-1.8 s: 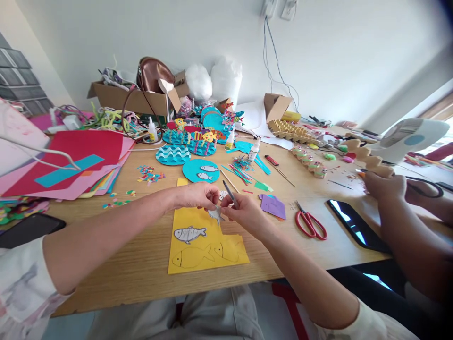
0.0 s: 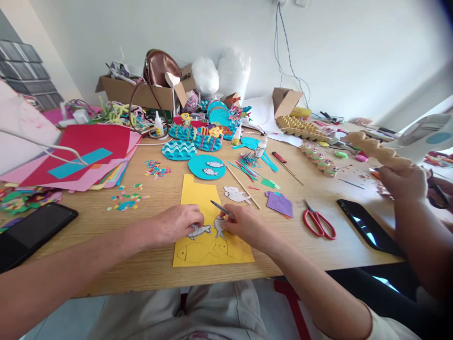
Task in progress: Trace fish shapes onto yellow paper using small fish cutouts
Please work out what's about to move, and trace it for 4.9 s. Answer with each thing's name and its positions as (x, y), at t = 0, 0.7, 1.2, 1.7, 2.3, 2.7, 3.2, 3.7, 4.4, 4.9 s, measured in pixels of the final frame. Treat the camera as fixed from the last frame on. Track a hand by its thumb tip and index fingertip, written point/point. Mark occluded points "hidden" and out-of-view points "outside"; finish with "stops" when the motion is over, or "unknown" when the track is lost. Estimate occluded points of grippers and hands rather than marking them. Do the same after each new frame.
clear ballpoint pen with black end: (222, 210) (230, 202) (222, 209) (220, 208) (240, 164) (219, 158) (215, 159) (250, 217) (251, 240) (250, 241)
small gray paper fish cutout: (219, 227) (220, 226) (219, 226) (219, 226) (235, 184) (212, 164) stops
left hand: (193, 226)/(199, 232) (195, 227)/(200, 232) (193, 227)/(199, 231) (194, 227)/(199, 231) (194, 227)/(199, 232) (194, 228)/(199, 232) (193, 227)/(200, 231) (193, 229)/(200, 229) (186, 235)/(195, 234) (177, 239)/(192, 234)
right hand: (226, 224)/(220, 220) (231, 218)/(227, 215) (225, 227)/(221, 219) (227, 227)/(224, 221) (237, 182)/(237, 178) (219, 164)/(216, 164) (218, 169)/(216, 167) (253, 227)/(246, 226) (254, 255)/(244, 243) (255, 260)/(243, 243)

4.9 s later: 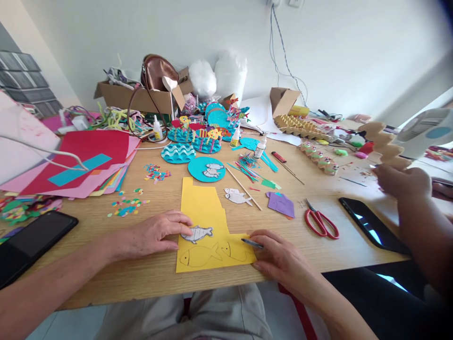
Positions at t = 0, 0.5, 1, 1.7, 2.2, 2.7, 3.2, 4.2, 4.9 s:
clear ballpoint pen with black end: (253, 244) (263, 225) (251, 221) (283, 236) (265, 237) (274, 245) (234, 240) (217, 235) (218, 234)
left hand: (179, 243)/(194, 238) (182, 242)/(194, 238) (187, 238)/(193, 239) (190, 237)/(195, 238) (192, 238)/(196, 240) (192, 237)/(197, 239) (193, 238)/(197, 239) (189, 227)/(195, 238) (189, 230)/(196, 240)
right hand: (258, 263)/(245, 246) (269, 235)/(255, 222) (258, 233)/(248, 219) (275, 224)/(265, 213) (251, 227)/(254, 220) (255, 230)/(251, 229) (222, 233)/(213, 233) (216, 242)/(200, 232) (218, 247)/(200, 233)

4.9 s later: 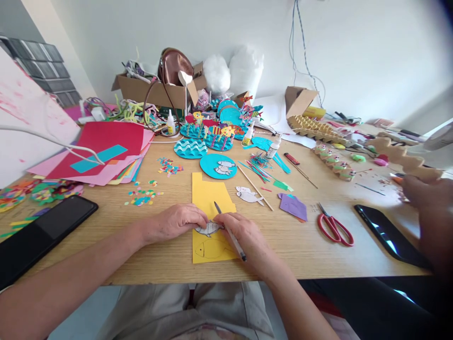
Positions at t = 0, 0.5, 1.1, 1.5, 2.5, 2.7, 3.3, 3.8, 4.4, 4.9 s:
clear ballpoint pen with black end: (230, 230) (229, 231) (229, 231) (230, 230) (246, 227) (236, 223) (234, 220) (234, 220) (232, 221) (227, 224)
right hand: (229, 243)/(213, 227) (230, 243)/(213, 228) (229, 240)/(213, 227) (227, 240)/(212, 226) (225, 232)/(220, 233) (218, 234)/(216, 234) (218, 233)/(214, 234) (218, 232)/(213, 235) (216, 233)/(212, 236) (208, 232)/(205, 235)

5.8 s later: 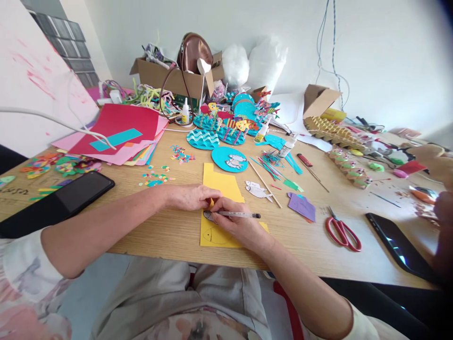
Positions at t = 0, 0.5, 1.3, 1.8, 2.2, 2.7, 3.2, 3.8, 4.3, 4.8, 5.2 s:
clear ballpoint pen with black end: (234, 214) (238, 212) (235, 214) (237, 216) (244, 218) (248, 222) stops
left hand: (209, 206)/(211, 211) (209, 206)/(211, 210) (208, 210)/(212, 212) (209, 212)/(211, 217) (209, 211)/(215, 224) stops
right hand: (214, 216)/(212, 217) (214, 214)/(216, 215) (214, 216)/(213, 219) (218, 219)/(216, 222) (226, 222)/(224, 225) (230, 226)/(227, 228) (232, 225)/(232, 228) (232, 226)/(232, 228) (229, 224)/(228, 226) stops

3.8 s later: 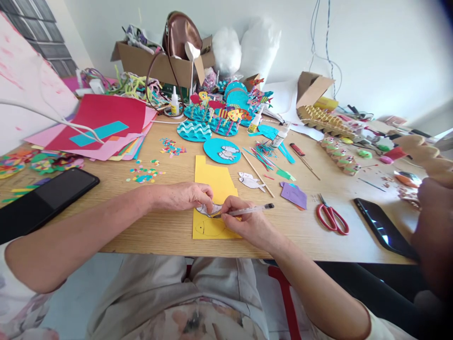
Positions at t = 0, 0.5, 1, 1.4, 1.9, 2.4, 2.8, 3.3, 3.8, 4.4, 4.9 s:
clear ballpoint pen with black end: (244, 211) (242, 211) (243, 211) (242, 211) (246, 208) (250, 204) (250, 203) (251, 204) (255, 207) stops
left hand: (203, 206)/(209, 218) (202, 205)/(208, 217) (203, 204)/(210, 217) (200, 204)/(210, 216) (203, 204)/(208, 217) (206, 203)/(208, 217) (211, 207)/(214, 217) (212, 207)/(218, 215) (213, 208)/(222, 213) stops
right hand: (224, 218)/(224, 219) (221, 216)/(220, 218) (223, 217)/(222, 220) (221, 216)/(220, 218) (228, 213)/(228, 215) (231, 210)/(232, 212) (232, 210)/(231, 210) (233, 210)/(233, 212) (236, 213)/(236, 214) stops

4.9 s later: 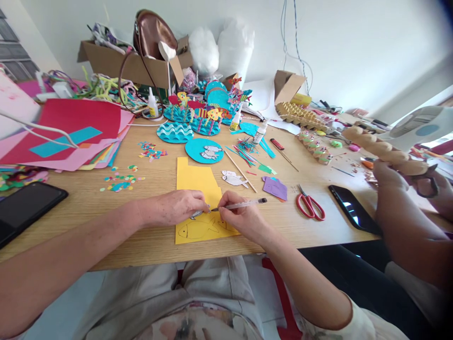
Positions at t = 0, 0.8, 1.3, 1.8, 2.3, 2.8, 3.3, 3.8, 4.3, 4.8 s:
clear ballpoint pen with black end: (239, 205) (237, 204) (241, 205) (237, 204) (238, 203) (238, 201) (233, 200) stops
left hand: (198, 208)/(208, 214) (198, 209)/(208, 214) (197, 209)/(209, 214) (196, 209)/(208, 214) (196, 209)/(209, 214) (196, 209)/(209, 216) (193, 210)/(208, 216) (188, 211)/(202, 217) (186, 212)/(201, 218) (186, 213)/(199, 220)
right hand: (221, 210)/(221, 211) (220, 209)/(219, 212) (222, 210)/(222, 211) (219, 208)/(219, 210) (220, 207)/(220, 208) (220, 205)/(220, 207) (215, 205)/(215, 206) stops

